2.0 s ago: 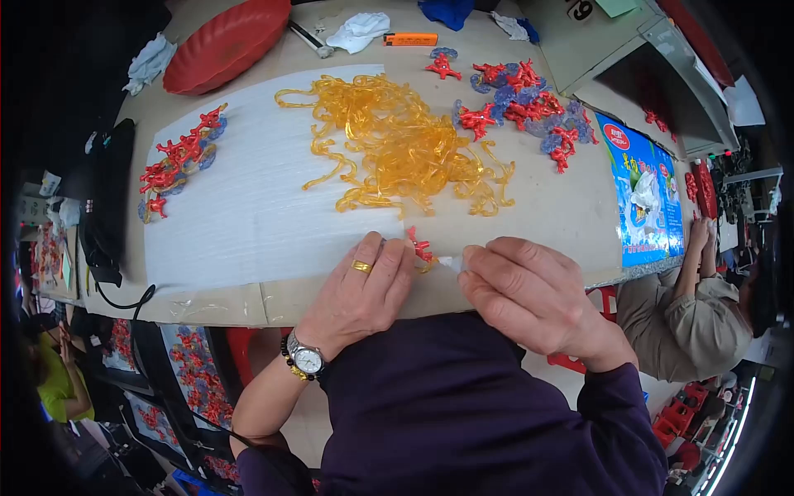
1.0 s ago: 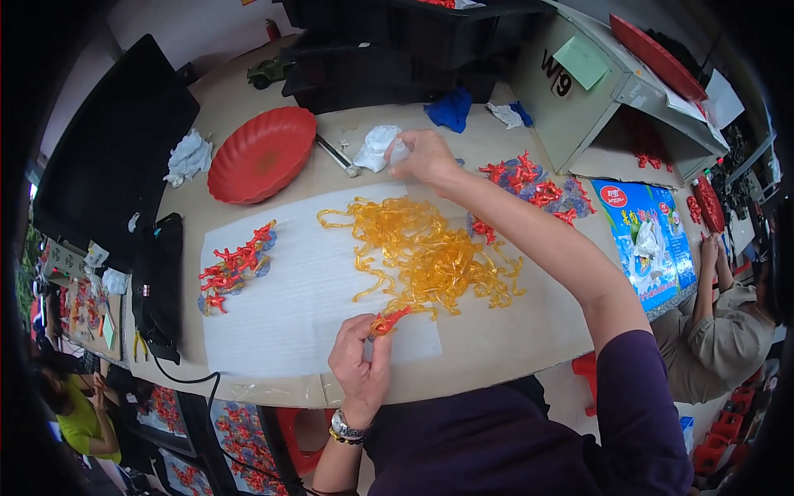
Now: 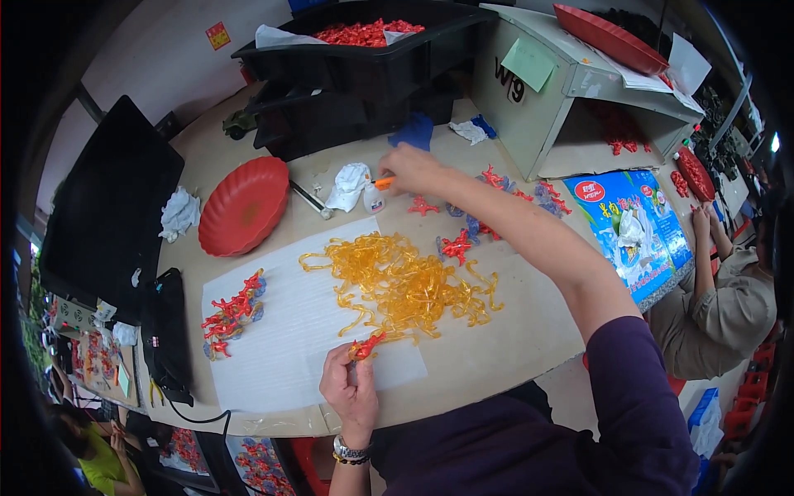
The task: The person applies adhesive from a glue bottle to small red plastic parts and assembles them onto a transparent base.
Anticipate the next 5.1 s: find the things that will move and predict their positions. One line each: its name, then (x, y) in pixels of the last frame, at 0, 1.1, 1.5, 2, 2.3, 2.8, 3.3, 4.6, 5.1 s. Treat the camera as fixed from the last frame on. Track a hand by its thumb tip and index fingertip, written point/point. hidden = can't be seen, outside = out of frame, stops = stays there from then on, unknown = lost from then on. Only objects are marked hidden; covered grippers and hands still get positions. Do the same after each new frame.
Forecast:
small white glue bottle: (373, 198) (373, 198) (373, 198) (373, 198) (373, 198) (373, 198) (373, 198) (387, 153) (491, 123)
orange lighter: (386, 182) (393, 160) (384, 161) (384, 162) (383, 163) (384, 163) (385, 160) hidden (418, 179)
right hand: (395, 180)/(389, 172) (389, 169)/(397, 160) (379, 174)/(395, 158) unknown

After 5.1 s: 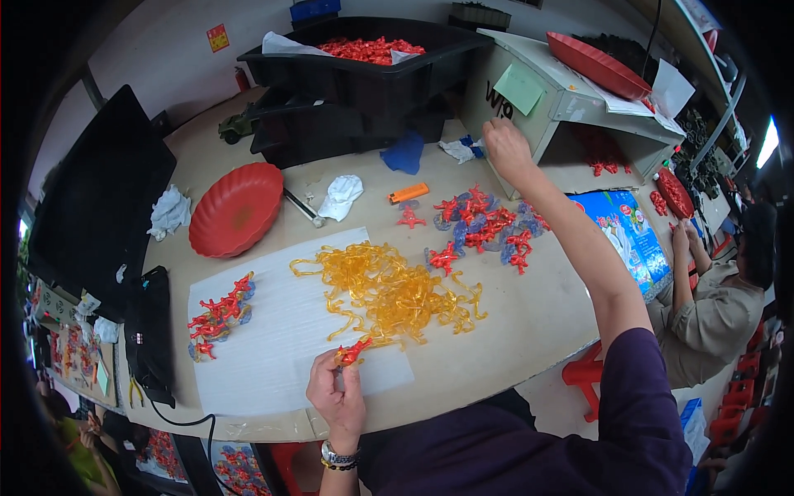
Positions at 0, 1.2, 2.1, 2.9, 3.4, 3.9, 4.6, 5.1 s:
small white glue bottle: (479, 144) (480, 258) (447, 365) (440, 365) (473, 333) (451, 369) (476, 340) (470, 345)
red figurine with yellow ribbon and clear base: (351, 353) (406, 357) (412, 359) stops
left hand: (351, 363)/(344, 357) (395, 376)/(395, 359) (402, 381)/(402, 363) (403, 382)/(404, 363) (404, 381)/(403, 362) (403, 380)/(402, 361) (399, 376)/(399, 360) (408, 371)/(406, 358)
right hand: (494, 141)/(490, 134) (484, 257)/(487, 234) (457, 375)/(457, 366) (451, 378)/(448, 368) (475, 345)/(482, 320) (462, 381)/(462, 370) (469, 355)/(481, 330) (433, 377)/(448, 328)

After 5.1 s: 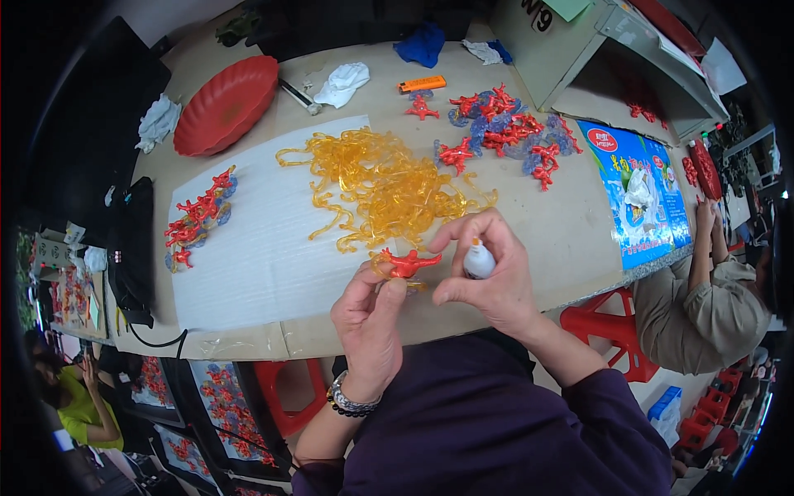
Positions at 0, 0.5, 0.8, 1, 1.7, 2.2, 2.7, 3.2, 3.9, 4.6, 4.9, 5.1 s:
small white glue bottle: (479, 259) (480, 270) (487, 282) (487, 292) (497, 308) (500, 317) (501, 328) (502, 320) (334, 195) (262, 182) (267, 165) (244, 177)
red figurine with yellow ribbon and clear base: (407, 263) (439, 277) (447, 286) (444, 290) (453, 301) (453, 308) (449, 314) (449, 309) (260, 230) (231, 212) stops
left hand: (399, 284)/(397, 266) (424, 300)/(411, 269) (423, 301)/(411, 280) (419, 298)/(410, 292) (413, 298)/(418, 293) (428, 311)/(424, 304) (438, 321)/(430, 313) (432, 321)/(433, 312) (294, 273)/(255, 244) (205, 244)/(188, 226) (198, 246)/(187, 237) (200, 250)/(190, 244)
right hand: (427, 295)/(453, 235) (435, 298)/(436, 266) (440, 299)/(444, 275) (439, 300)/(446, 278) (448, 310)/(449, 290) (459, 316)/(452, 298) (454, 319)/(456, 307) (453, 306)/(460, 299) (302, 232)/(292, 206) (265, 200)/(247, 187) (268, 170)/(244, 157) (249, 187)/(229, 176)

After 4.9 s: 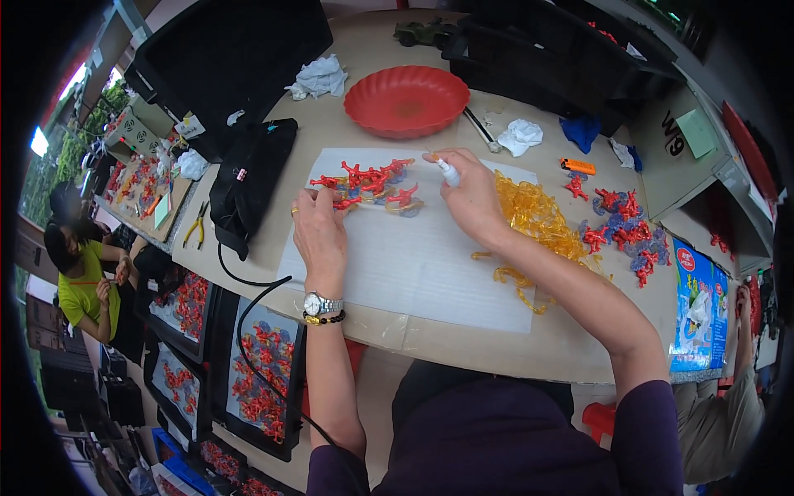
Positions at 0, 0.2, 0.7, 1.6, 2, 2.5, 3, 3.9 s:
small white glue bottle: (450, 175) (434, 175) (375, 184) (452, 220) (453, 220) (476, 231) (541, 271) (567, 316)
red figurine with yellow ribbon and clear base: (342, 202) (343, 203) (334, 212) (400, 241) (398, 241) (419, 252) (499, 297) (543, 314)
left hand: (338, 210)/(334, 196) (337, 215)/(332, 204) (343, 224)/(334, 221) (394, 262)/(389, 251) (386, 262)/(384, 254) (408, 274)/(399, 264) (490, 307)/(500, 264) (525, 302)/(536, 303)
right hand: (449, 180)/(431, 157) (436, 186)/(421, 166) (376, 200)/(372, 181) (414, 245)/(412, 232) (414, 246)/(412, 231) (435, 253)/(436, 241) (500, 289)/(506, 276) (542, 310)/(550, 307)

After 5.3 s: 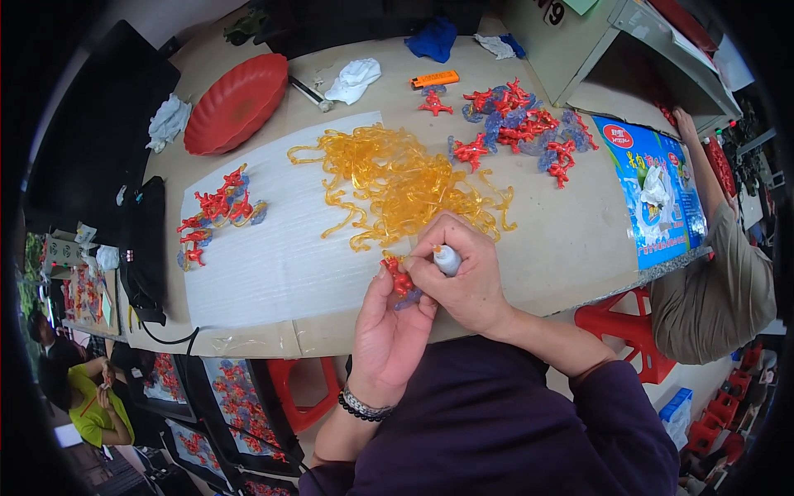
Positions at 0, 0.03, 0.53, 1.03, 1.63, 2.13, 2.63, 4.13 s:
small white glue bottle: (447, 259) (444, 258) (463, 238) (439, 267) (435, 269) (486, 231) (451, 233) (470, 276)
red figurine with yellow ribbon and clear base: (399, 279) (398, 279) (397, 281) (402, 286) (403, 285) (400, 284) (403, 283) (416, 290)
left hand: (379, 267)/(394, 253) (380, 267)/(394, 252) (380, 270)/(396, 271) (382, 275)/(400, 273) (381, 274)/(401, 270) (379, 274)/(400, 271) (381, 276)/(402, 269) (398, 277)/(409, 270)
right hand: (411, 261)/(423, 259) (410, 260)/(423, 259) (455, 249)/(452, 215) (476, 288)/(465, 260) (467, 290)/(453, 264) (484, 242)/(484, 194) (451, 248)/(436, 215) (429, 275)/(435, 268)

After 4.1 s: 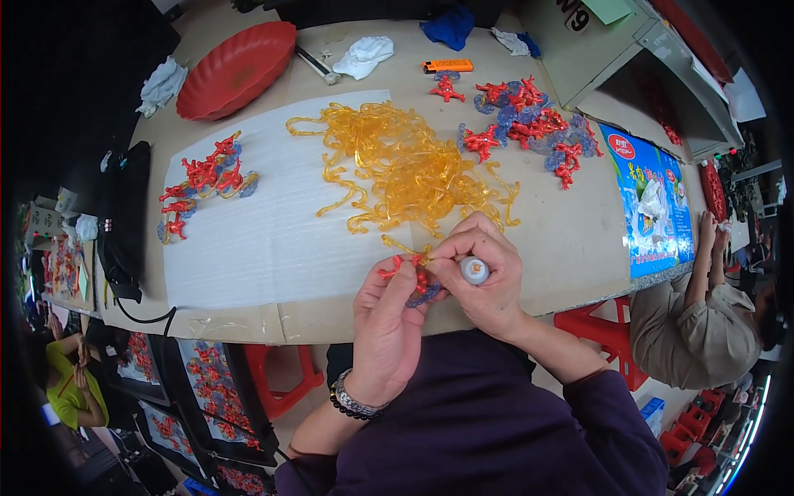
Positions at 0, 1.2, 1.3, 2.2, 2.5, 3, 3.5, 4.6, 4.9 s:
small white glue bottle: (474, 269) (471, 232) (421, 197) (204, 163) (209, 170) (389, 271) (391, 278) (197, 157) (353, 56)
red figurine with yellow ribbon and clear base: (416, 279) (291, 257) (236, 256) (195, 220) (171, 223) stops
red figurine with yellow ribbon and clear base: hidden hidden hidden hidden (204, 200) (326, 236) (328, 239) (201, 178) (193, 177)
left hand: (399, 264)/(410, 258) (303, 258)/(299, 239) (248, 253)/(244, 239) (201, 223)/(194, 206) (182, 240)/(165, 224) (327, 271)/(318, 269) (325, 271)/(315, 275) (244, 233)/(213, 210) (217, 232)/(201, 211)
right hand: (430, 264)/(438, 258) (421, 236)/(418, 208) (373, 210)/(367, 190) (221, 164)/(214, 153) (207, 190)/(196, 176) (349, 258)/(343, 246) (354, 263)/(349, 251) (217, 154)/(206, 148) (327, 77)/(324, 64)

